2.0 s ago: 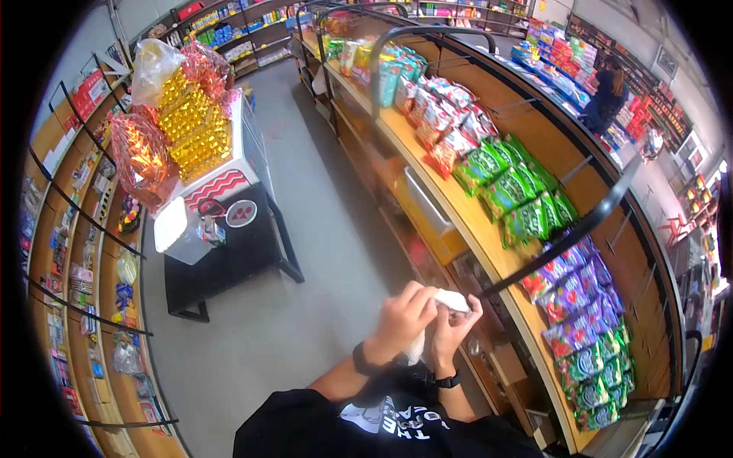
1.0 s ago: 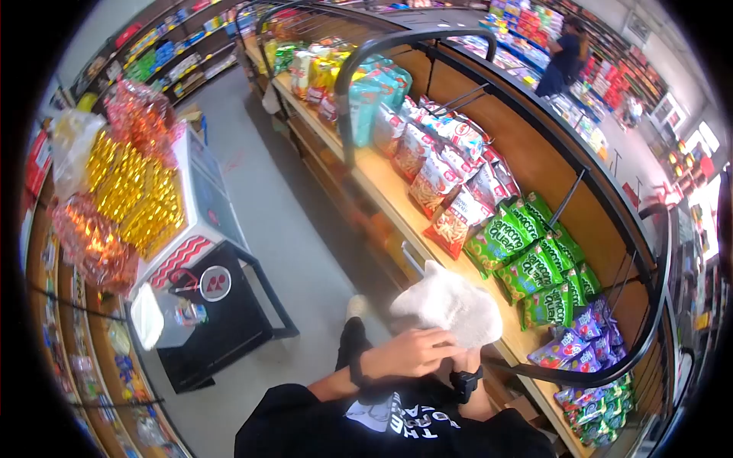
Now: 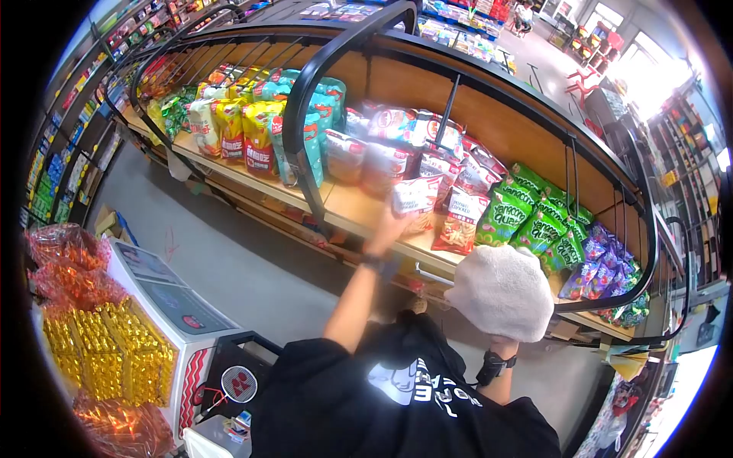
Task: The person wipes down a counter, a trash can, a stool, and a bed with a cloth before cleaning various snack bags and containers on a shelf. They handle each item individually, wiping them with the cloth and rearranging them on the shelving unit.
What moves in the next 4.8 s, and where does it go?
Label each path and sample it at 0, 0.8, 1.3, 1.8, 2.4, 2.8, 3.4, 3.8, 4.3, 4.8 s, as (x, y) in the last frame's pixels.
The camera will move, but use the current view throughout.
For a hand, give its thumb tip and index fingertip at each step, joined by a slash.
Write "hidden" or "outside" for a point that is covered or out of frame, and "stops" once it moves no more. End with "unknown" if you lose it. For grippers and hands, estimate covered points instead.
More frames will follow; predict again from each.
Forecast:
white cleaning cloth: (503, 293) (459, 298) (521, 319) (529, 337) hidden hidden hidden (504, 309) (491, 318) (530, 327)
white and red prawn cracker bag: (416, 202) (401, 303) (411, 219) (425, 196) stops
white and red prawn cracker bag: (462, 220) (462, 220) (462, 220) (462, 220) (461, 224) (495, 272) (469, 295) (461, 300) (446, 308) (455, 246)
left hand: (418, 214)/(407, 196) (402, 329)/(396, 290) (409, 227)/(401, 207) (428, 204)/(403, 180) (468, 240)/(452, 231) (479, 294)/(474, 263) (460, 326)/(467, 287) (460, 320)/(467, 279) (448, 321)/(457, 290) (459, 252)/(449, 222)
right hand: (495, 300)/(496, 292) (443, 281)/(446, 270) (522, 299)/(528, 291) (543, 311)/(550, 304) unknown

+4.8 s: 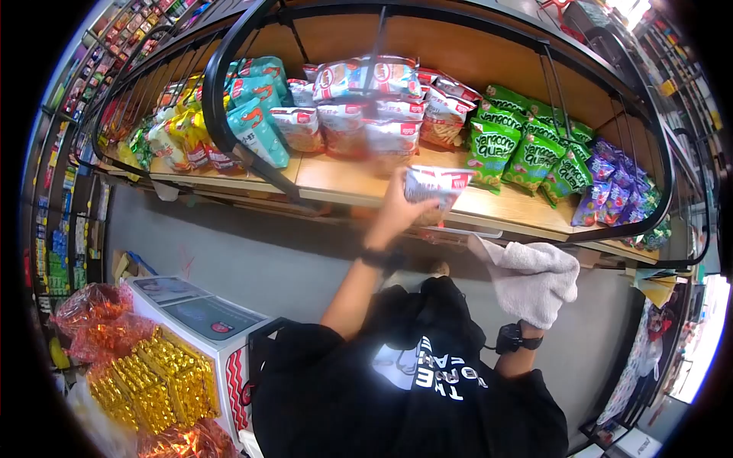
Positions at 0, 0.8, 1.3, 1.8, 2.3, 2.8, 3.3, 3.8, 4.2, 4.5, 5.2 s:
white cleaning cloth: (533, 278) (581, 263) (588, 245) (572, 253) (502, 275) (447, 292) (380, 292) (485, 303) (522, 300) (544, 284) (514, 268)
white and red prawn cracker bag: (435, 192) (444, 148) (436, 147) stops
green onion ring snack bag: (490, 155) (490, 155) (490, 155) (497, 168) (484, 237) (390, 281) (339, 281) (376, 244) (460, 164) (492, 144) (493, 151)
left hand: (436, 201)/(418, 169) (453, 152)/(421, 123) (478, 176)/(464, 153) (494, 183)/(479, 169) (461, 267)/(459, 233) (359, 300)/(365, 265) (323, 296)/(346, 260) (350, 260)/(365, 216) (453, 178)/(446, 160) (485, 158)/(475, 144) (485, 190)/(465, 168)
right hand: (524, 265)/(533, 255) (599, 245)/(580, 244) (601, 223)/(583, 225) (579, 236)/(568, 234) (494, 251)/(496, 241) (429, 272)/(440, 258) (348, 276)/(350, 262) (472, 278)/(484, 272) (518, 278)/(522, 284) (530, 267)/(535, 271) (486, 258)/(492, 254)

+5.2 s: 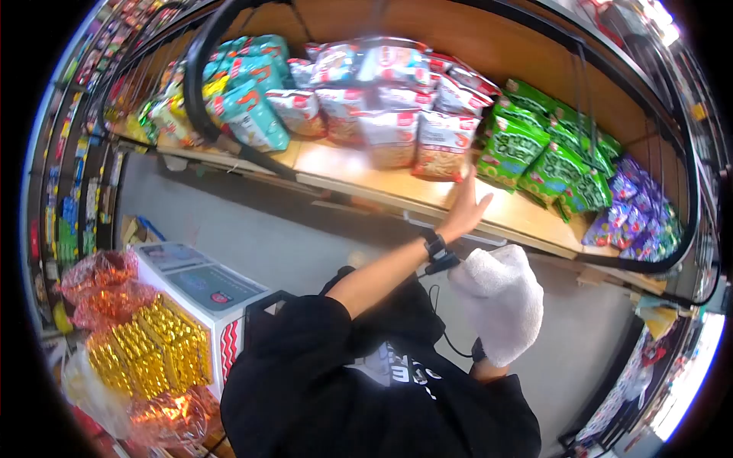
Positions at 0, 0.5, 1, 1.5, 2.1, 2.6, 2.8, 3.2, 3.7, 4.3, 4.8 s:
white cleaning cloth: (502, 302) (280, 304) (147, 274) (139, 188) (128, 167) (116, 175) (115, 184) (113, 188) (120, 176) (115, 173) hidden
white snack bag with striped edge: (173, 124) (173, 124) (173, 124) (173, 124) (173, 124) (172, 121) (175, 121) (160, 129) (136, 161) (135, 150) (137, 158)
left hand: (491, 197)/(474, 169) (262, 252)/(266, 233) (151, 279)/(147, 266) (102, 225)/(91, 219) (110, 185)/(107, 180) (167, 142)/(163, 124) (169, 140)/(172, 122) (156, 143)/(159, 128) (131, 188)/(136, 168) (133, 177)/(138, 161) (134, 187)/(139, 162)
right hand: (473, 285)/(480, 283) (256, 281)/(255, 274) (149, 272)/(144, 266) (147, 223)/(144, 215) (134, 183)/(133, 173) (125, 169)/(127, 157) (125, 174)/(127, 162) (122, 175)/(123, 162) (124, 164)/(126, 149) (119, 167)/(118, 151) unknown

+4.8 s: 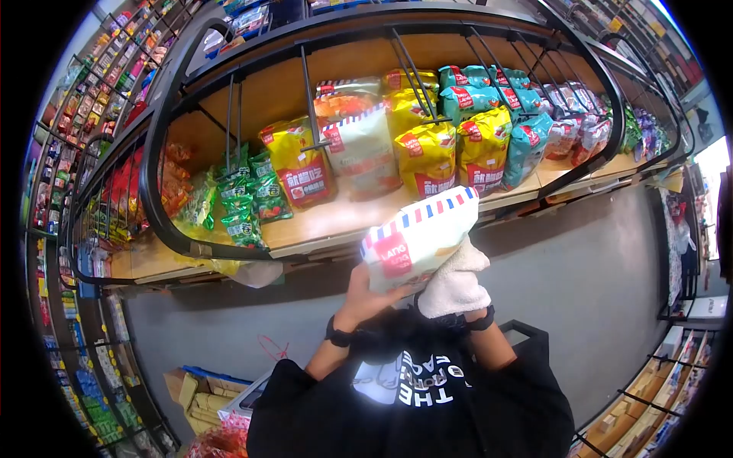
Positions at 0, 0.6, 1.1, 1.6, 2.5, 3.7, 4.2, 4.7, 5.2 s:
white cleaning cloth: hidden hidden hidden hidden hidden hidden (555, 250) (586, 231) (585, 241)
white snack bag with striped edge: (419, 238) (375, 224) (366, 175) (362, 185) stops
teal snack bag: (526, 149) (526, 149) (526, 149) (526, 149) (535, 149) (564, 188) (561, 194) (531, 167) (533, 144)
left hand: (409, 299)/(397, 251) (370, 258)/(360, 229) (369, 198)/(353, 181) (350, 209)/(325, 203) (531, 166)/(509, 143) (561, 219)/(546, 177) (550, 229)/(527, 178) (528, 179)/(506, 153) (532, 157)/(513, 139)

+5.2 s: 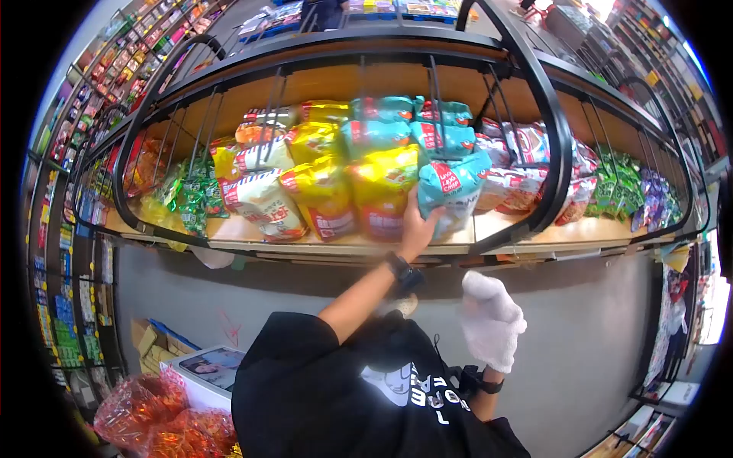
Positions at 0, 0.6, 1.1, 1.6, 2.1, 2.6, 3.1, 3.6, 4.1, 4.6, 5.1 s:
white cleaning cloth: (491, 321) (504, 332) (486, 364) (502, 360) (561, 366) (604, 313) (612, 253) (584, 237) (650, 233) (623, 248) (640, 237)
white and red prawn cracker bag: hidden (552, 200) (552, 200) (552, 200) (552, 200) (552, 200) (552, 200) (549, 202) (566, 211) (620, 224) (623, 249)
left hand: (442, 208)/(424, 184) (435, 204)/(412, 179) (429, 248)/(407, 221) (474, 355)/(490, 346) (556, 328)/(566, 316) (572, 270)/(577, 258) (554, 233)/(554, 222) (548, 224)/(530, 205) (569, 223)/(556, 212) (625, 242)/(612, 221) (621, 264)/(613, 236)
right hand: (498, 313)/(510, 300) (513, 329)/(523, 316) (491, 360)/(503, 345) (501, 350)/(507, 331) (568, 356)/(567, 343) (613, 333)/(610, 315) (623, 262)/(614, 249) (578, 246)/(579, 231) (644, 236)/(638, 228) (617, 245)/(612, 236) (635, 224)/(632, 216)

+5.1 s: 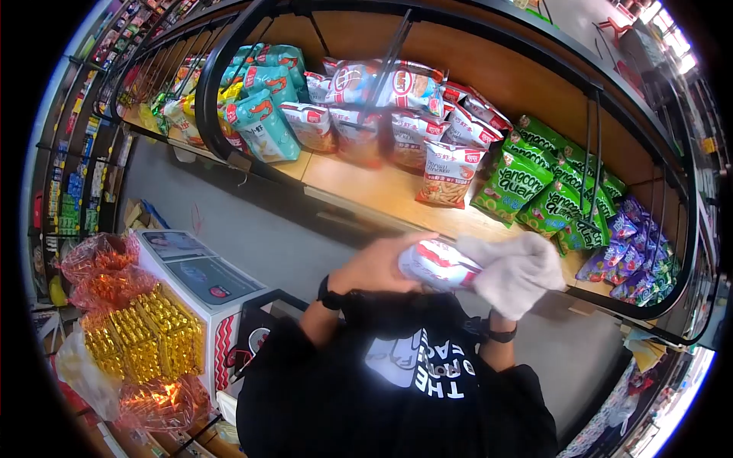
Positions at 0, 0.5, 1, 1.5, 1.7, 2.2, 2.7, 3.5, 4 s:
white cleaning cloth: (515, 274) (533, 296) (536, 303) (534, 312) (533, 314) (527, 300) (517, 304) (537, 314) (522, 328)
white and red prawn cracker bag: (438, 266) (392, 169) (385, 159) stops
white and red prawn cracker bag: (448, 174) (448, 174) (448, 174) (451, 176) (457, 187) (479, 237) (494, 271) (461, 186) (471, 173)
left hand: (418, 284)/(431, 236) (388, 182)/(378, 157) (385, 188)/(366, 168) (442, 200)/(430, 181) (445, 205)/(438, 193) (445, 246)/(447, 229) (459, 297)/(485, 267) (449, 205)/(444, 180) (454, 183)/(442, 152)
right hand: (509, 246)/(518, 232) (559, 280)/(562, 265) (555, 293)/(560, 281) (551, 300)/(556, 289) (548, 300)/(554, 289) (512, 280)/(518, 268) (507, 279)/(511, 269) (543, 299)/(543, 294) (523, 324)/(523, 321)

